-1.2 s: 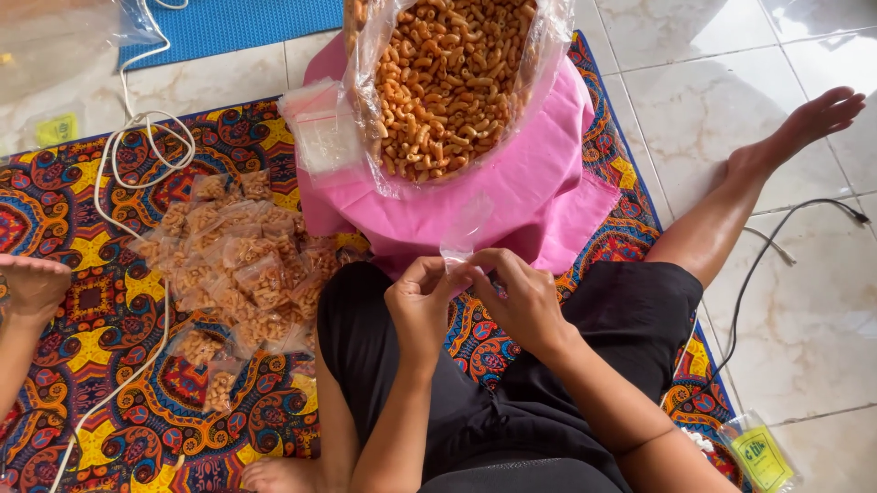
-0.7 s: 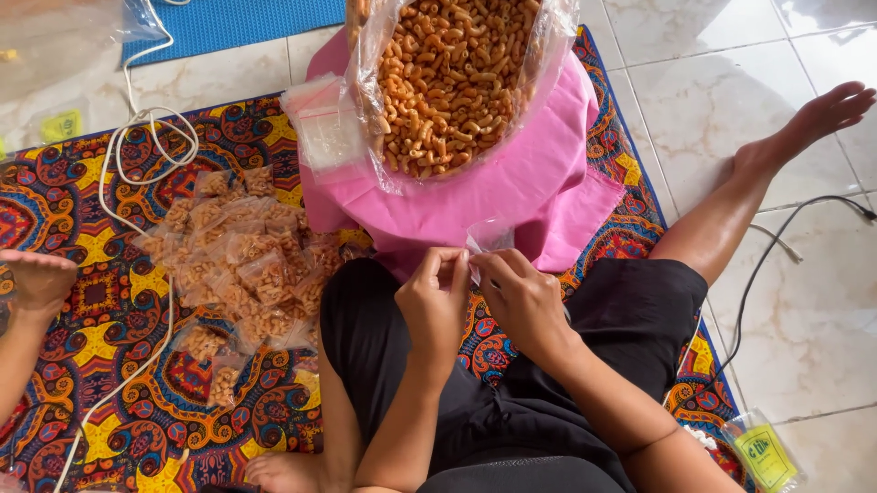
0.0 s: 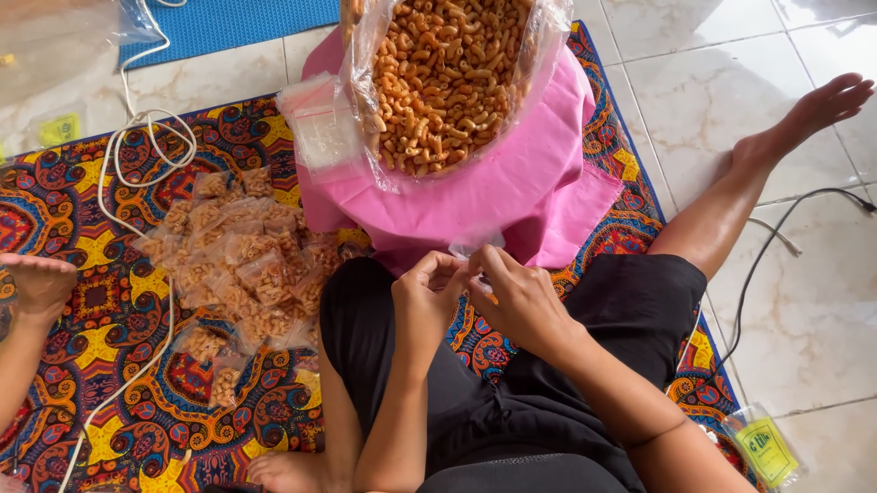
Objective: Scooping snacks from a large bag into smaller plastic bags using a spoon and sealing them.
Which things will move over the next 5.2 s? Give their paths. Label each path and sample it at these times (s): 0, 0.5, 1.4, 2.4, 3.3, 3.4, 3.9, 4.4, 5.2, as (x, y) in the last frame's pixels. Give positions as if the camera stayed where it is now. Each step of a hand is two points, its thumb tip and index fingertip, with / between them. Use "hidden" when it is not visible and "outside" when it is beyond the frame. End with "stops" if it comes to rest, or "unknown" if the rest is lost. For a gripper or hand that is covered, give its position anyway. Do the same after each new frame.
small clear plastic bag: (476, 255) (481, 250) (477, 272) (477, 268) (443, 169) (444, 169) (438, 164) (443, 161) (444, 159)
metal spoon: hidden hidden hidden hidden (492, 41) (482, 54) (471, 70) (494, 72) (516, 62)
left hand: (470, 267)/(467, 272) (469, 257)/(473, 273) (440, 253)/(438, 232) (482, 248)/(501, 238) (416, 157)/(444, 145) (416, 158)/(443, 143) (411, 150)/(437, 140) (416, 150)/(442, 143) (417, 149)/(446, 141)
right hand: (471, 283)/(477, 272) (483, 268)/(482, 268) (482, 280)/(490, 282) (496, 265)/(502, 262) (542, 30)/(526, 32) (532, 36)/(516, 40) (530, 46)/(513, 50) outside/(556, 15) (556, 20)/(542, 27)

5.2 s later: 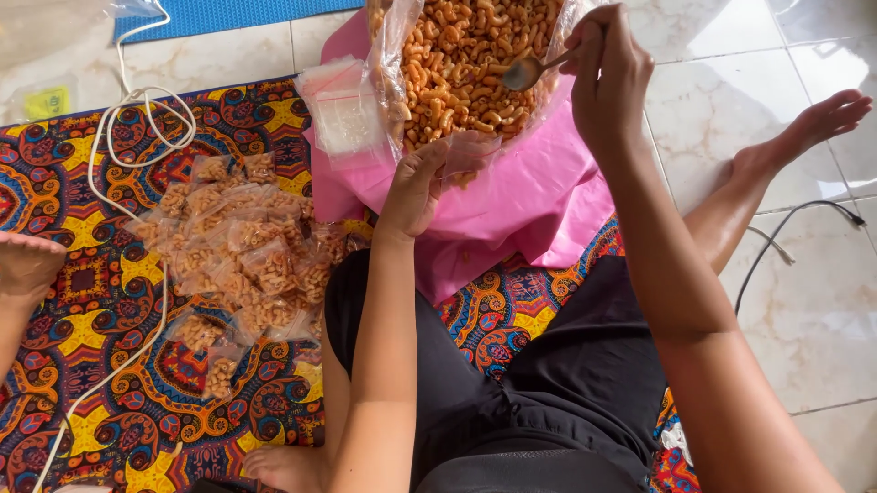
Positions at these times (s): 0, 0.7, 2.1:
metal spoon: (548, 64) (527, 73) (538, 66)

